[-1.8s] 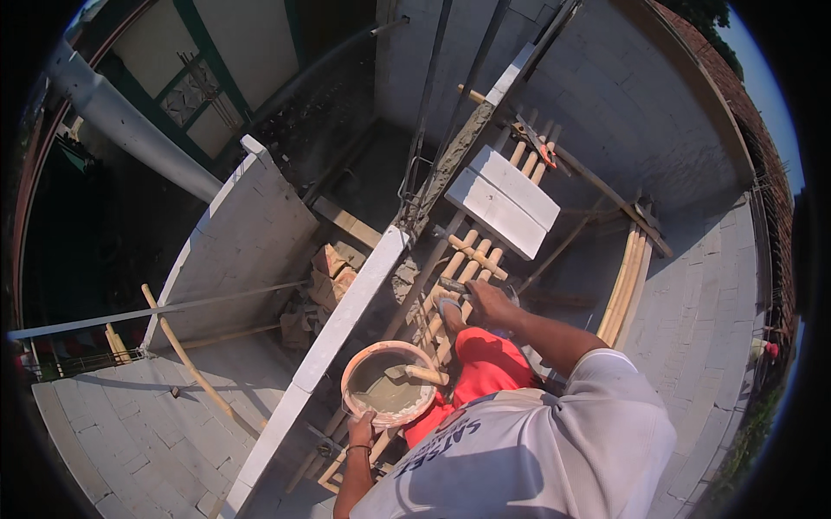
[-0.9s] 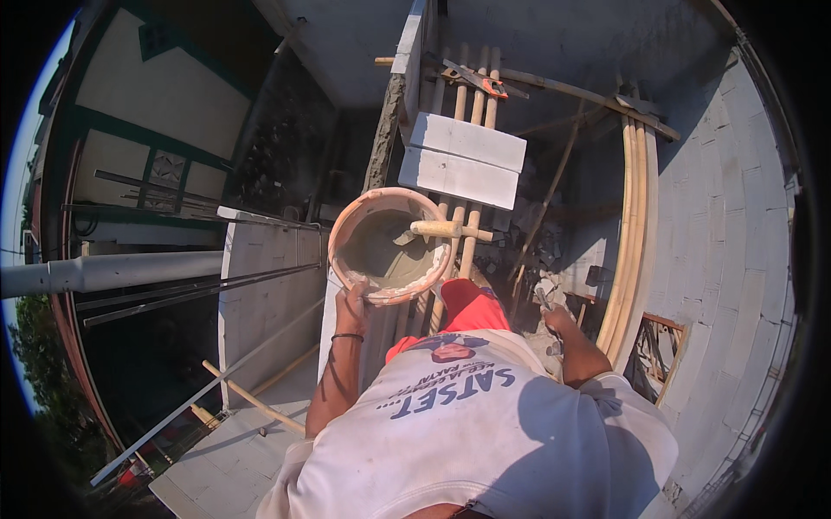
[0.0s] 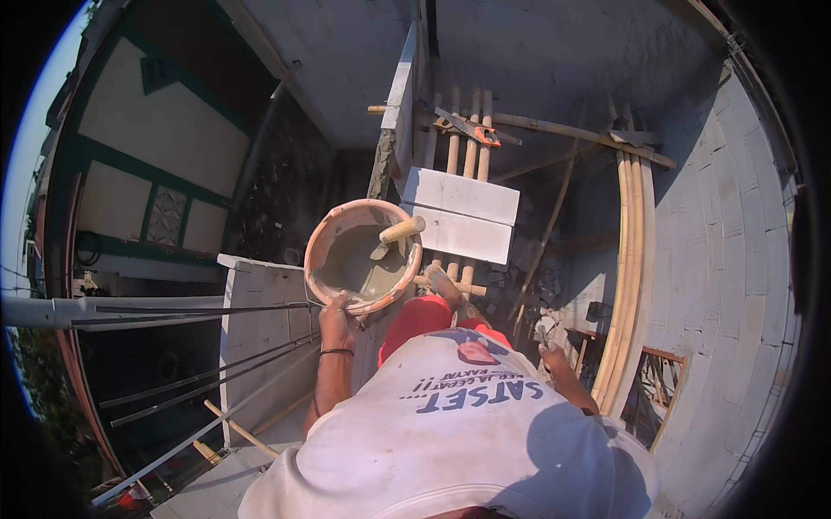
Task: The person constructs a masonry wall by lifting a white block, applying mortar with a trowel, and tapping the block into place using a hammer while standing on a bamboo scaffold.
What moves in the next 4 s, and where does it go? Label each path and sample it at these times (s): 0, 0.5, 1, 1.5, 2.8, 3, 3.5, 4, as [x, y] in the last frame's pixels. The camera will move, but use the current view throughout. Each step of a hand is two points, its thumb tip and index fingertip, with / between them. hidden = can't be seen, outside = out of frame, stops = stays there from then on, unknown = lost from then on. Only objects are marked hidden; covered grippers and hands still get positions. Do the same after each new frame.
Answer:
orange mortar bucket: [364, 257] [340, 205] [321, 183] [322, 183] [421, 70] [431, 73] [441, 111] [440, 135]
wooden-handled trowel: [388, 237] [362, 183] [340, 159] [337, 157] [441, 68] [450, 70] [458, 107] [457, 131]
hammer: [543, 337] [556, 271] [555, 243] [553, 216] [522, 94] [513, 92] [492, 111] [478, 124]
left hand: [342, 294]/[346, 291] [328, 237]/[331, 237] [310, 217]/[314, 219] [315, 213]/[321, 216] [405, 71]/[404, 77] [416, 75]/[417, 80] [425, 114]/[427, 119] [427, 136]/[425, 140]
right hand: [538, 347]/[547, 347] [554, 282]/[557, 277] [549, 297]/[557, 299] [553, 223]/[560, 227] [520, 94]/[530, 98] [510, 93]/[520, 97] [497, 114]/[499, 109] [483, 127]/[483, 122]

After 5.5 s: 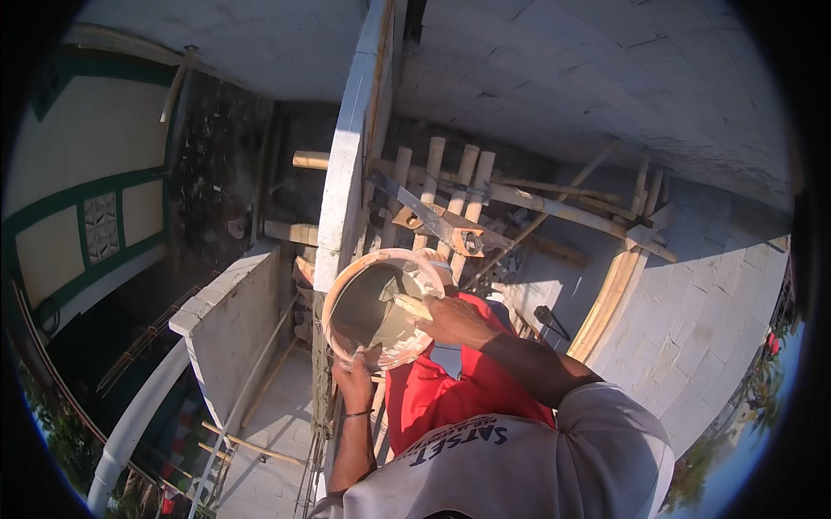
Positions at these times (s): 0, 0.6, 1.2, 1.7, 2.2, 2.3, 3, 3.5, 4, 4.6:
orange mortar bucket: [386, 309] [345, 322] [329, 333] [365, 341] [380, 330] [377, 328] [374, 325] [383, 319] [389, 318] [392, 319]
wooden-handled trowel: [401, 300] [380, 303] [362, 310] [406, 330] [422, 330] [421, 329] [414, 326] [426, 323] [429, 320] [433, 321]
orange-handled saw: [434, 222] [434, 222] [434, 222] [434, 222] [416, 212] [415, 213] [447, 175] [463, 171] [453, 169] [460, 174]
left hand: [360, 352]/[358, 346] [323, 367]/[315, 355] [311, 381]/[303, 370] [337, 378]/[328, 365] [354, 358]/[350, 353] [352, 359]/[344, 351] [345, 356]/[337, 343] [353, 344]/[345, 339] [358, 345]/[350, 342] [364, 346]/[353, 335]
right hand: [420, 325]/[434, 309] [408, 313]/[415, 296] [413, 294]/[408, 280] [441, 242]/[445, 235] [432, 237]/[437, 213] [430, 238]/[436, 214] [443, 197]/[458, 182] [464, 176]/[460, 163] [464, 175]/[458, 164] [418, 208]/[412, 194]

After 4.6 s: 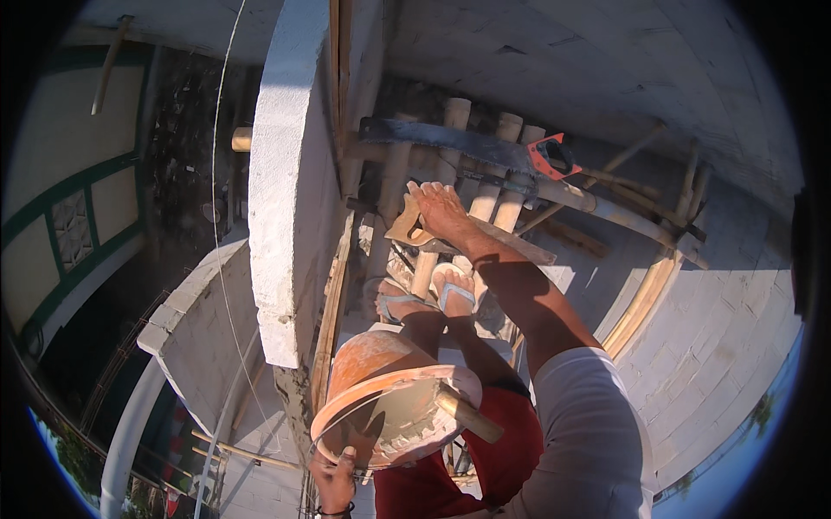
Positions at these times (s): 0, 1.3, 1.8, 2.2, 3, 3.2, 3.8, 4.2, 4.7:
orange mortar bucket: [392, 402] [421, 435] [578, 423] [614, 425] [725, 419] [735, 393] [675, 439] [708, 459] [600, 404]
wooden-handled trowel: [456, 406] [493, 410] [608, 391] [633, 388] [708, 357] [716, 344] [704, 364] [721, 344] [650, 327]
wooden-handled saw: [462, 231] [590, 367] [604, 339] [633, 343] [768, 320] [768, 310] [761, 342] [723, 341] [646, 343]
left hand: [353, 452]/[335, 428] outside/[318, 483] outside outside unknown
right hand: [427, 208]/[417, 186] [602, 381]/[604, 383] [603, 367]/[599, 365] [625, 370]/[625, 363] [777, 325]/[769, 318] [774, 318]/[762, 313] [785, 300]/[771, 287] [726, 318]/[716, 300] [649, 339]/[640, 327]

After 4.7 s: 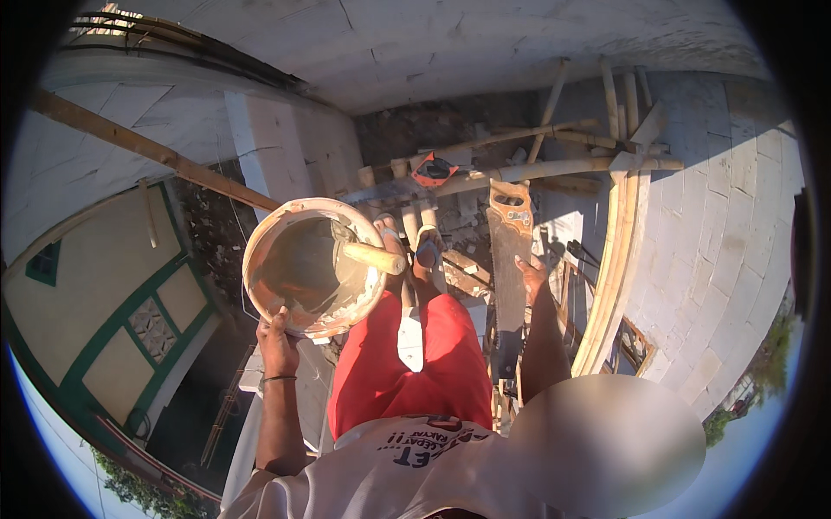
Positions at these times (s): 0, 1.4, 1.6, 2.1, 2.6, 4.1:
orange mortar bucket: [314, 269] [304, 208] [289, 194] [277, 192] [269, 197] [269, 196]
wooden-handled trowel: [356, 252] [332, 203] [289, 189] [251, 185] [239, 188] [235, 190]
wooden-handled saw: [510, 259] [499, 142] [504, 141] [510, 135] [518, 132] [496, 161]
left hand: [282, 314]/[281, 299] [277, 250]/[282, 242] [271, 236]/[274, 231] [262, 233]/[264, 224] [255, 232]/[260, 227] [256, 227]/[261, 225]
right hand: [516, 256]/[518, 250] [503, 142]/[500, 143] [512, 140]/[512, 143] [510, 138]/[513, 142] [515, 140]/[519, 144] [503, 160]/[504, 158]

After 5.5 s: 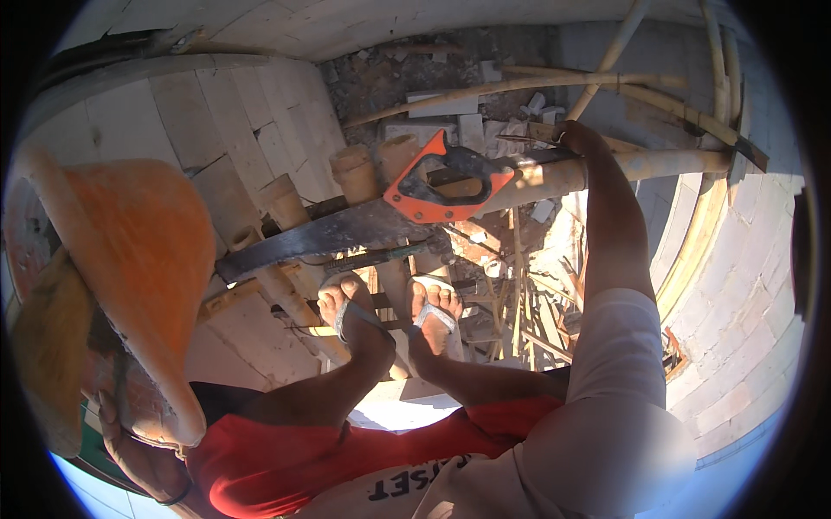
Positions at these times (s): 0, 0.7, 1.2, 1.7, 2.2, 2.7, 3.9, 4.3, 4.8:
orange mortar bucket: [114, 292] [121, 285] [120, 281] [156, 270] [217, 411] outside hidden hidden hidden
wooden-handled trowel: [55, 337] [76, 326] [82, 316] [229, 215] [307, 376] [313, 516] outside outside outside
wooden-handled saw: [539, 138] [522, 119] [524, 132] [518, 118] hidden hidden hidden hidden hidden
left hand: [102, 399]/[111, 366] [109, 409]/[114, 369] [109, 409]/[113, 368] [139, 395]/[138, 347] [220, 464]/[207, 427] outside/[211, 512] unknown
right hand: [561, 143]/[555, 139] [549, 136]/[561, 139] [563, 144]/[560, 138] [573, 124]/[575, 114] [396, 443]/[419, 400] outside outside unknown

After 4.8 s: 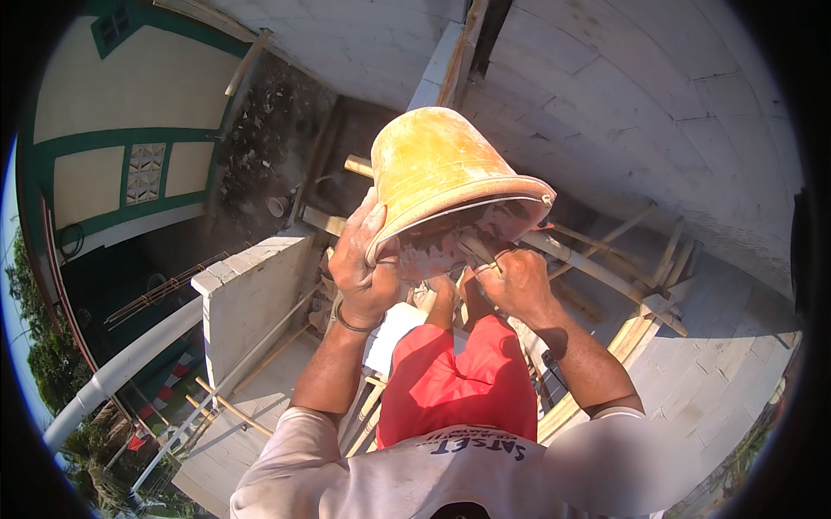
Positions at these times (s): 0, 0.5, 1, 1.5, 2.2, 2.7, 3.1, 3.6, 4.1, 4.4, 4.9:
orange mortar bucket: [452, 192] [431, 243] [391, 307] [414, 310] [435, 290] [440, 287] [442, 283] [448, 270] [462, 210] [465, 194] [450, 202]
wooden-handled trowel: [474, 248] [451, 290] [519, 214] [446, 64] [445, 67] [444, 87] [448, 91] [465, 96] [509, 218] [492, 223] [467, 243]
left hand: [387, 243]/[382, 205] [373, 273]/[366, 256] [349, 331]/[351, 327] [381, 336]/[381, 334] [403, 316]/[403, 318] [408, 313]/[408, 312] [411, 309]/[410, 308] [418, 294]/[415, 290] [433, 229]/[425, 222] [437, 222]/[431, 198] [408, 230]/[400, 219]
right hand: [485, 272]/[490, 254] [478, 333]/[481, 310] [523, 252]/[528, 247] [448, 78]/[450, 83] [454, 65]/[444, 75] [454, 97]/[443, 106] [466, 100]/[459, 108] [482, 106]/[477, 116] [546, 236]/[547, 220] [514, 238]/[507, 221] [494, 279]/[499, 260]

